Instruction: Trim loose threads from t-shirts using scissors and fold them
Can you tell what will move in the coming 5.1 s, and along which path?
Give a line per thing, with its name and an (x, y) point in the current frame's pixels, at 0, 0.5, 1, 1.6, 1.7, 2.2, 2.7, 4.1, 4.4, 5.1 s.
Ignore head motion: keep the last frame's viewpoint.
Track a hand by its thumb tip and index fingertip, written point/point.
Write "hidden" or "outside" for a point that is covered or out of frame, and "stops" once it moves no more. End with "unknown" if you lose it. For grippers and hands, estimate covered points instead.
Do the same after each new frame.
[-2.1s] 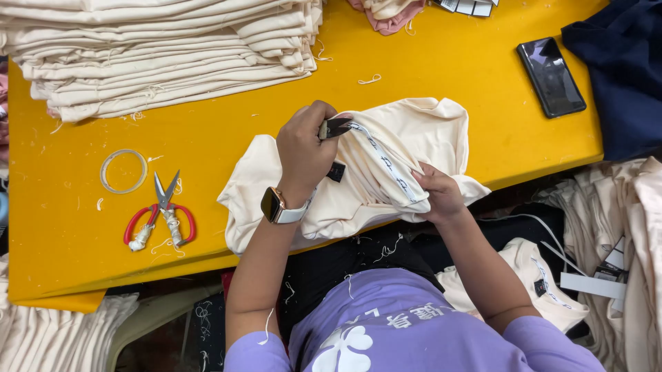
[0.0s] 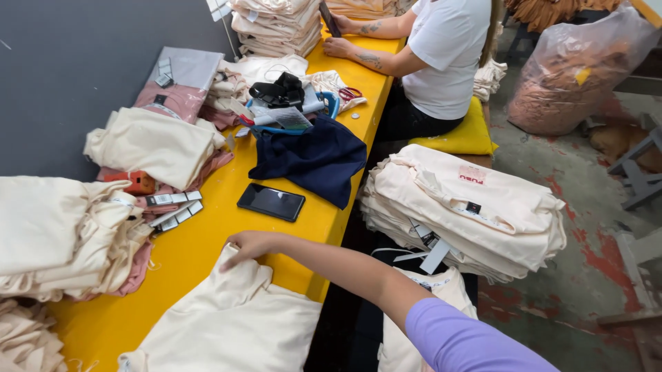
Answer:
cream t-shirt with red logo: (228, 325) (231, 319) outside outside outside outside outside outside outside outside
right hand: (219, 269)/(224, 252) (217, 266)/(221, 261) (195, 299)/(147, 298) (211, 363)/(187, 370) (206, 358)/(189, 366) (275, 355)/(264, 346) (260, 369)/outside (257, 305)/(236, 331) (265, 301)/(223, 324) outside/(167, 348)

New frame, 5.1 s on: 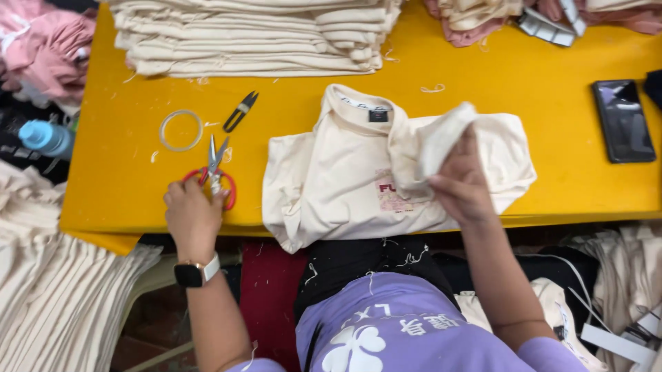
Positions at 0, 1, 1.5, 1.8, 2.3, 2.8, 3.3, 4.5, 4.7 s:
red-handled scissors: (212, 174) (399, 207) (408, 205) (409, 206) (413, 205) stops
left hand: (223, 196)/(196, 183) (388, 231)/(388, 211) (399, 227)/(400, 212) (398, 229)/(399, 213) (401, 231)/(403, 216) (406, 228)/(407, 213) (406, 229)/(407, 215) (408, 225)/(410, 210) (406, 228)/(406, 213)
right hand: (432, 180)/(471, 117) (438, 183)/(460, 151) (439, 187)/(464, 150) (440, 187)/(465, 151) (442, 189)/(464, 158) (442, 187)/(465, 153) (448, 184)/(467, 156) (438, 191)/(464, 156) (436, 193)/(463, 158)

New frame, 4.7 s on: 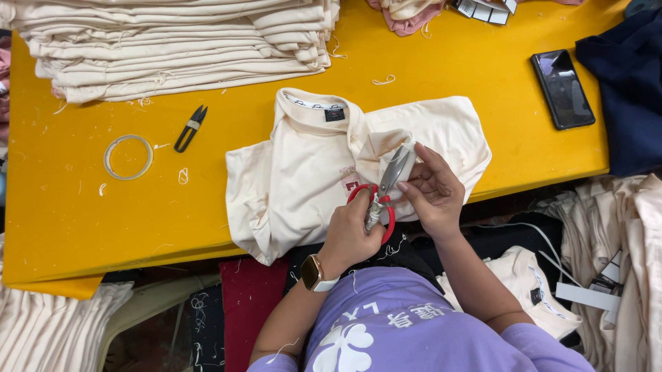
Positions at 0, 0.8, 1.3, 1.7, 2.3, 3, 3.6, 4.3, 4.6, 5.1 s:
right hand: (400, 185)/(420, 147) (411, 172)/(428, 140) (405, 178)/(425, 141) (401, 176)/(420, 141) (398, 178)/(419, 139) (406, 177)/(423, 143) (407, 178)/(423, 145) (404, 183)/(422, 144) (410, 177)/(422, 150) (406, 183)/(420, 150)

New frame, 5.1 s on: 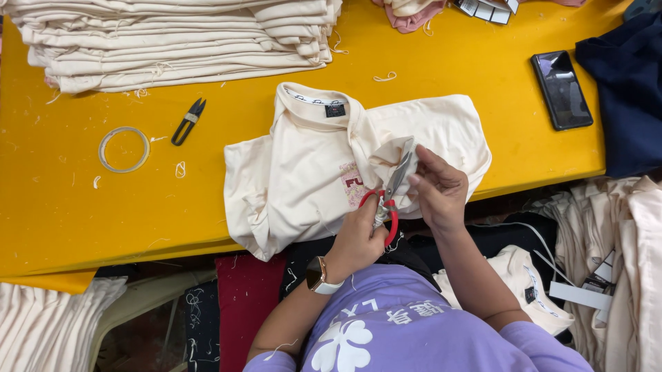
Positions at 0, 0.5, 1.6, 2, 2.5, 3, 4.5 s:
red-handled scissors: (385, 202) (387, 200) (384, 197) (344, 182) (358, 175) (338, 176) (325, 198)
left hand: (380, 230)/(383, 213) (381, 229)/(382, 212) (379, 225)/(385, 204) (367, 196)/(359, 170) (384, 186)/(374, 171) (366, 185)/(354, 171) (311, 216)/(317, 190)
right hand: (407, 181)/(422, 148) (404, 180)/(423, 142) (399, 181)/(417, 138) (403, 182)/(421, 128) (395, 182)/(403, 169) (386, 186)/(385, 175) (389, 177)/(392, 144)

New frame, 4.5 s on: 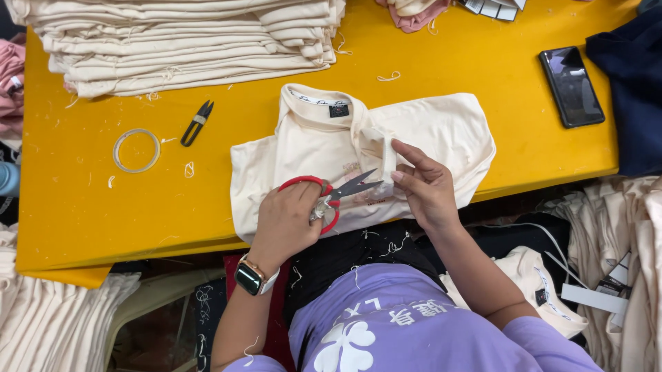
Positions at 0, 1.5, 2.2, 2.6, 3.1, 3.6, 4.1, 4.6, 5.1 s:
cream t-shirt with red logo: (356, 167) (374, 160) (357, 149) (354, 153) (370, 155) stops
red-handled scissors: (329, 198) (170, 184) stops
left hand: (316, 216)/(322, 191) (309, 129)/(316, 129) (183, 98)/(168, 91) (179, 121)/(155, 86) (322, 119)/(315, 104) (312, 125)/(314, 119) (301, 208)/(302, 198) (284, 198)/(283, 169) (284, 203)/(272, 170)
right hand: (393, 178)/(395, 145) (336, 99)/(340, 21) (328, 77)/(333, 30) (268, 174)/(275, 106) (366, 203)/(352, 188) (361, 163)/(357, 165) (391, 162)/(401, 147) (429, 151)/(408, 142) (432, 152)/(403, 142)

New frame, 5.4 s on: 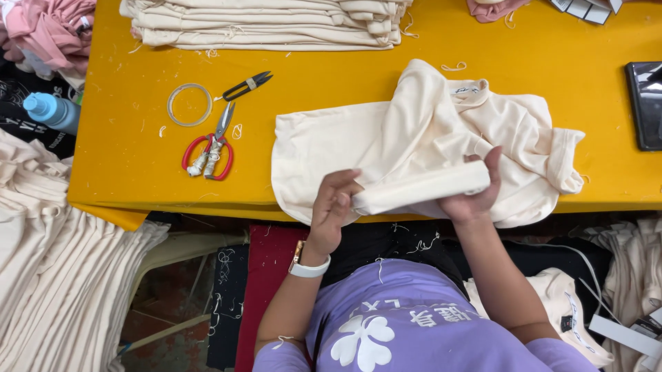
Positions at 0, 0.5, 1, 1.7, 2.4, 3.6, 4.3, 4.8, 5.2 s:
red-handled scissors: (214, 143) (214, 143) (214, 143) (209, 150) (370, 184) (382, 183) (381, 188) (374, 188) (374, 186)
left hand: (340, 195)/(353, 171) (368, 190)/(367, 175) (449, 199)/(446, 145) (206, 165)/(192, 160) (368, 212)/(365, 189) (380, 207)/(378, 191) (372, 212)/(375, 192) (367, 210)/(366, 190) (367, 209)/(365, 188)
right hand: (503, 152)/(482, 176) (518, 154)/(490, 180) (434, 169)/(436, 142) (417, 149)/(440, 105) (407, 160)/(433, 122) (404, 163)/(426, 128) (415, 154)/(424, 130) (406, 158)/(427, 122) (403, 159)/(427, 122)

